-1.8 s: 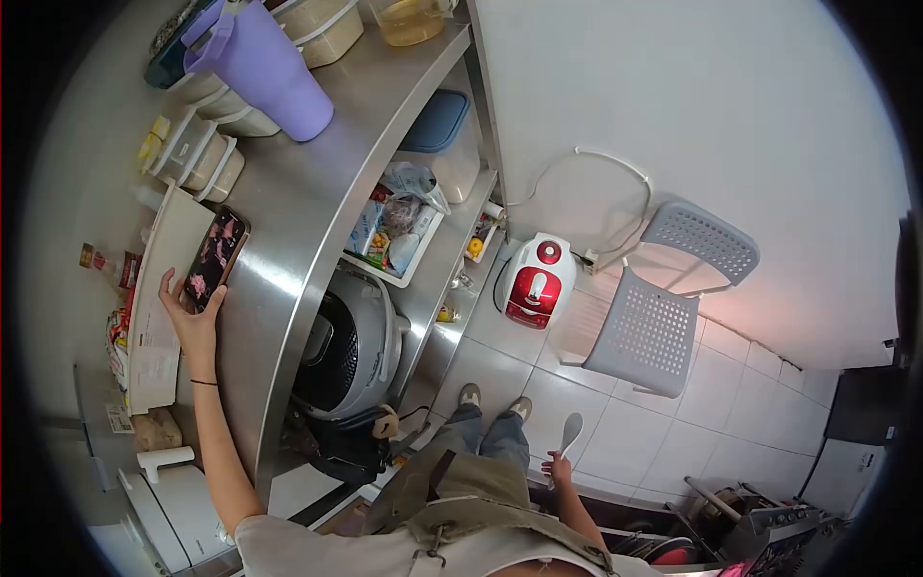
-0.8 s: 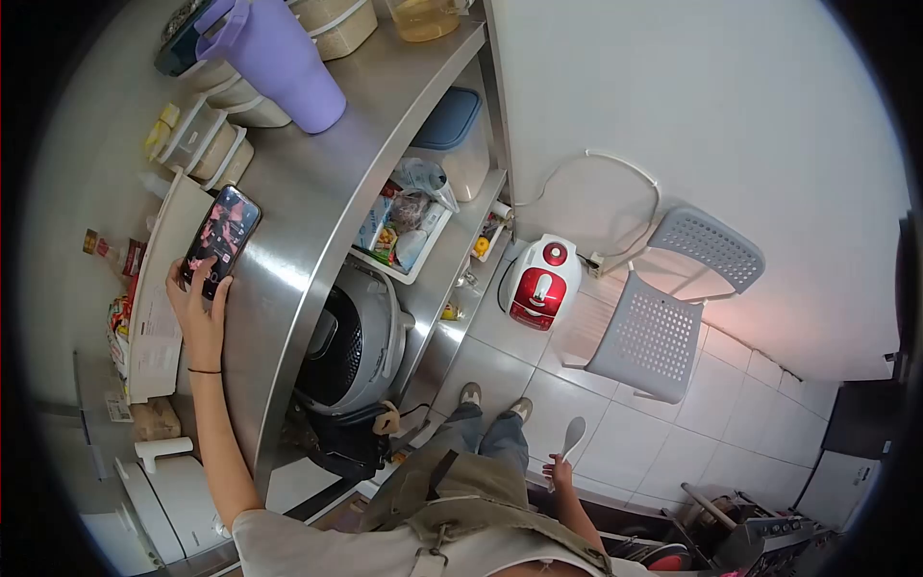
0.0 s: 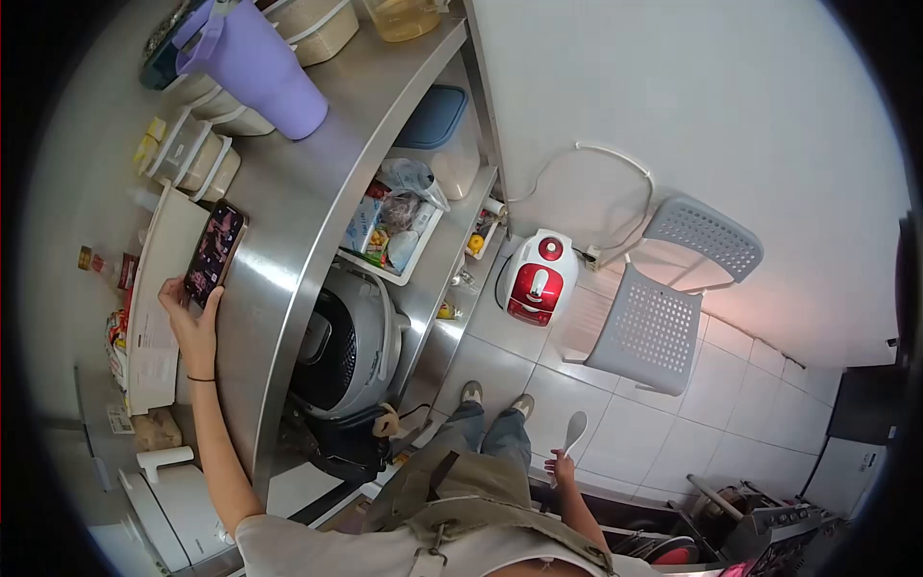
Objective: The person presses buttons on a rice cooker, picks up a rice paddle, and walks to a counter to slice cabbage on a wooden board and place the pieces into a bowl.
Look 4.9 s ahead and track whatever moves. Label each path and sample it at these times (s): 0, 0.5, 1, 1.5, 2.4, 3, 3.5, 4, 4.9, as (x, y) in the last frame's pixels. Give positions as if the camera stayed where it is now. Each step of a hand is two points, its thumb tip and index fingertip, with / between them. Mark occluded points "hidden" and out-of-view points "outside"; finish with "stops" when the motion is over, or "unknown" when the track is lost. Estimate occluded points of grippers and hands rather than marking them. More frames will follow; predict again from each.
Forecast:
white plastic rice paddle: (573, 436) (577, 440) (601, 368) (583, 331) (573, 314) (531, 304) stops
left hand: (213, 286)/(179, 275) (210, 295)/(177, 271) (485, 312)/(485, 304) (517, 293)/(511, 278) (513, 296)/(510, 281) (506, 292)/(504, 281) stops
right hand: (559, 448)/(549, 450) (564, 450)/(555, 452) (581, 376)/(569, 374) (567, 331)/(560, 326) (559, 318)/(561, 315) (530, 324)/(534, 321) stops

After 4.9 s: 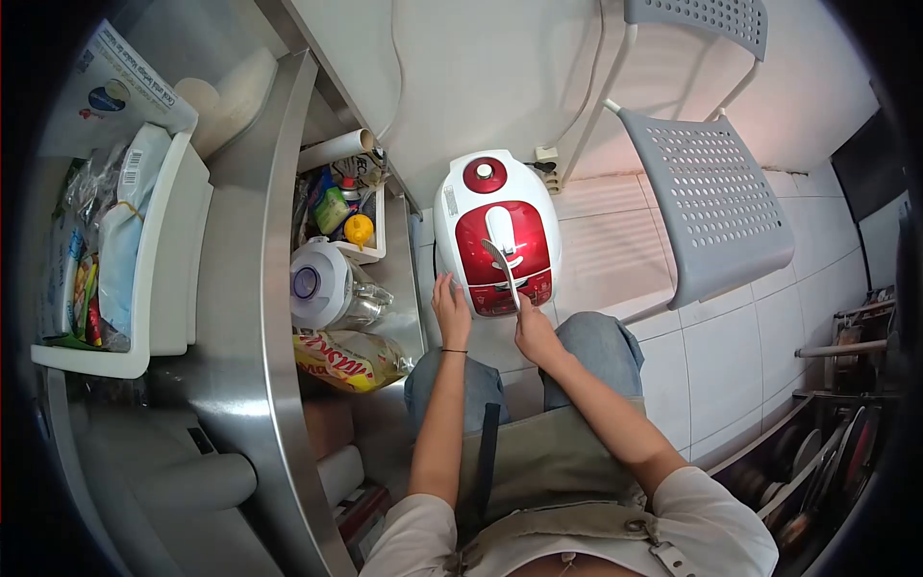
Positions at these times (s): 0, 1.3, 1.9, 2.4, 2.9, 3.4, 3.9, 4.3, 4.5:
white plastic rice paddle: (505, 265) (617, 253) (614, 251) (614, 247) (537, 193) (512, 175) (524, 170) (509, 175) (507, 174)
left hand: (457, 285)/(450, 273) (487, 250)/(510, 230) (503, 260)/(512, 229) (532, 290)/(521, 259) (552, 388)/(551, 370) (560, 389)/(558, 369) stops
right hand: (522, 319)/(519, 293) (597, 289)/(599, 271) (597, 285)/(596, 269) (595, 279)/(597, 261) (545, 227)/(542, 215) (522, 204)/(524, 188) (534, 198)/(530, 187) (518, 207)/(519, 193) (518, 205)/(518, 193)

